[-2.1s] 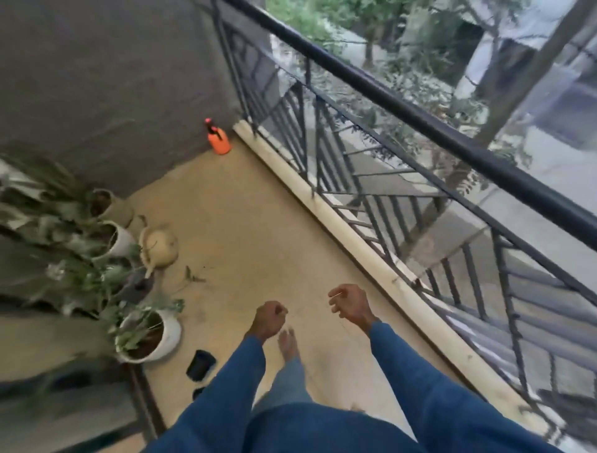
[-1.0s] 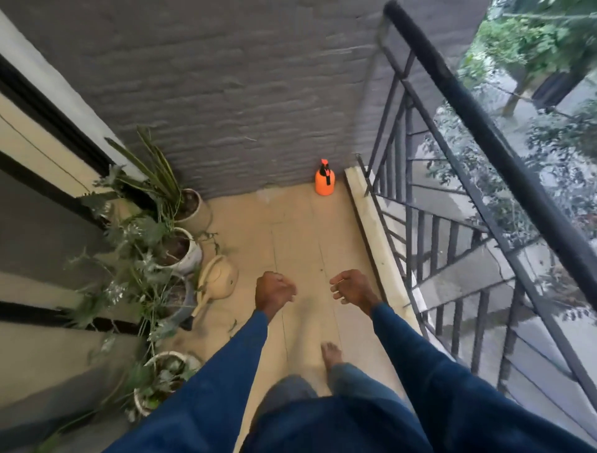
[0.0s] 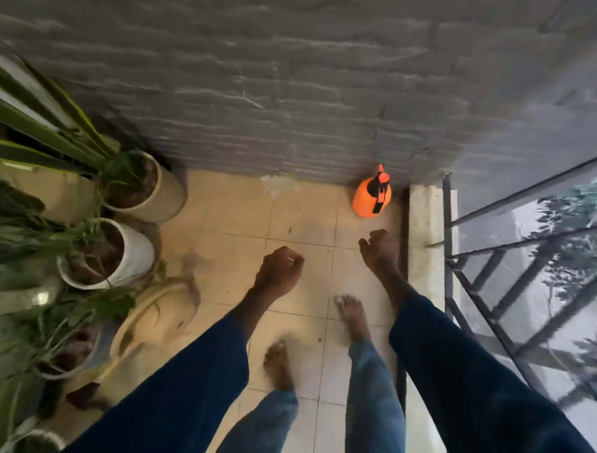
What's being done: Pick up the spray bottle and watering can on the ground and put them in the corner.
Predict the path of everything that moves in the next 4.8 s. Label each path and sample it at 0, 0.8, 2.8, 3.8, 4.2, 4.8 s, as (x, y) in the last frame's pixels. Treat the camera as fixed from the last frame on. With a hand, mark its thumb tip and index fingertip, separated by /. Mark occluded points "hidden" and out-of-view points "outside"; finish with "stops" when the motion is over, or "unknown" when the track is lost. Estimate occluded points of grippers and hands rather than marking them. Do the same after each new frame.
orange spray bottle: (372, 196) (368, 202) (204, 311) outside outside outside
beige watering can: (154, 319) (154, 319) (172, 364) outside outside outside
left hand: (305, 255)/(300, 262) (293, 270)/(294, 271) (125, 380)/(128, 385) outside outside unknown
right hand: (362, 240)/(372, 236) (364, 203)/(374, 199) (180, 326)/(181, 321) outside outside unknown

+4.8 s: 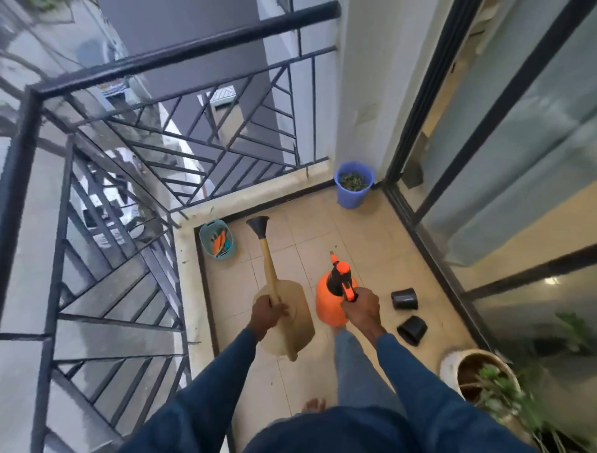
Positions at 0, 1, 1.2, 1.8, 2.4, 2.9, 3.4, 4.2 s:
orange spray bottle: (336, 295) (309, 182) (307, 187) (306, 194) (326, 194) (331, 204) (324, 211) (298, 202)
beige watering can: (284, 316) (282, 200) (283, 203) (284, 200) (303, 192) (309, 180) (314, 185) (312, 185)
left hand: (285, 306)/(282, 305) (281, 200)/(274, 205) (283, 204)/(278, 208) (282, 203)/(281, 207) (304, 193)/(300, 196) (312, 179)/(310, 183) (320, 189)/(315, 191) (285, 191)/(288, 190)
right hand: (349, 307)/(345, 304) (316, 188)/(314, 187) (314, 193)/(312, 191) (313, 198)/(311, 195) (331, 200)/(331, 200) (337, 210)/(336, 209) (329, 217)/(329, 216) (303, 209)/(305, 209)

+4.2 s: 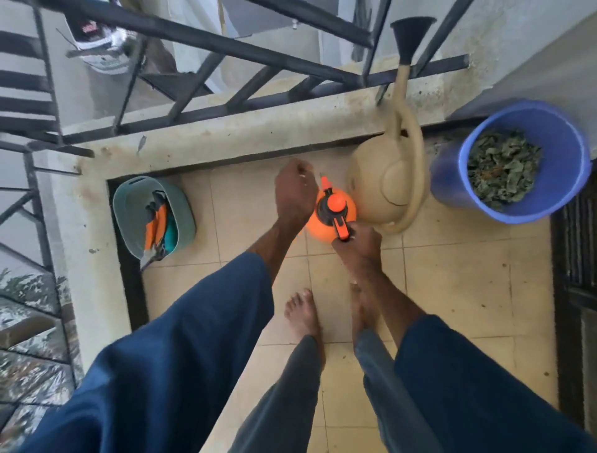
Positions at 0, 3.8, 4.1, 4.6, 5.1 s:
orange spray bottle: (331, 214) (261, 182) (252, 190) (235, 205) (245, 205)
beige watering can: (388, 177) (373, 178) (376, 176) (370, 169) (370, 167)
left hand: (304, 175)/(311, 174) (303, 215)/(295, 219) unknown
right hand: (341, 244)/(345, 245) (396, 166)/(390, 167) (400, 172)/(389, 166) (384, 164)/(374, 159) (382, 193)/(377, 150)

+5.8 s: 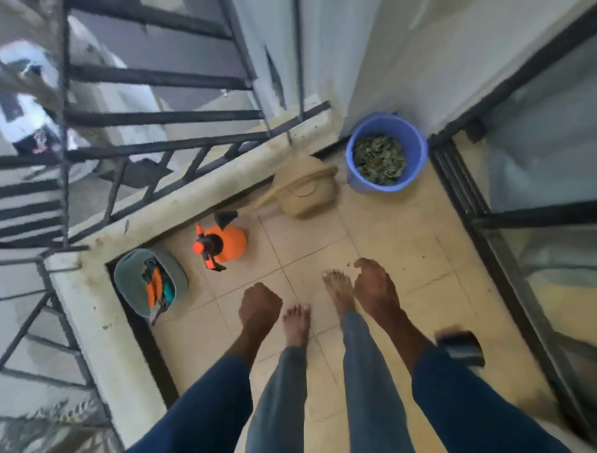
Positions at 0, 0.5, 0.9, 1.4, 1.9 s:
small black plastic pot: (460, 348) (460, 348) (460, 348) (465, 354) (492, 354)
small black plastic pot: hidden (472, 394) (472, 394) (475, 396) (520, 409)
left hand: (269, 301)/(269, 301) (384, 339)/(381, 338) (481, 404)/(476, 391) (473, 378)/(492, 350) (493, 371)/(492, 366)
right hand: (360, 274)/(358, 264) (466, 400)/(461, 379) outside (483, 409)/(464, 405) (514, 427)/(513, 421)

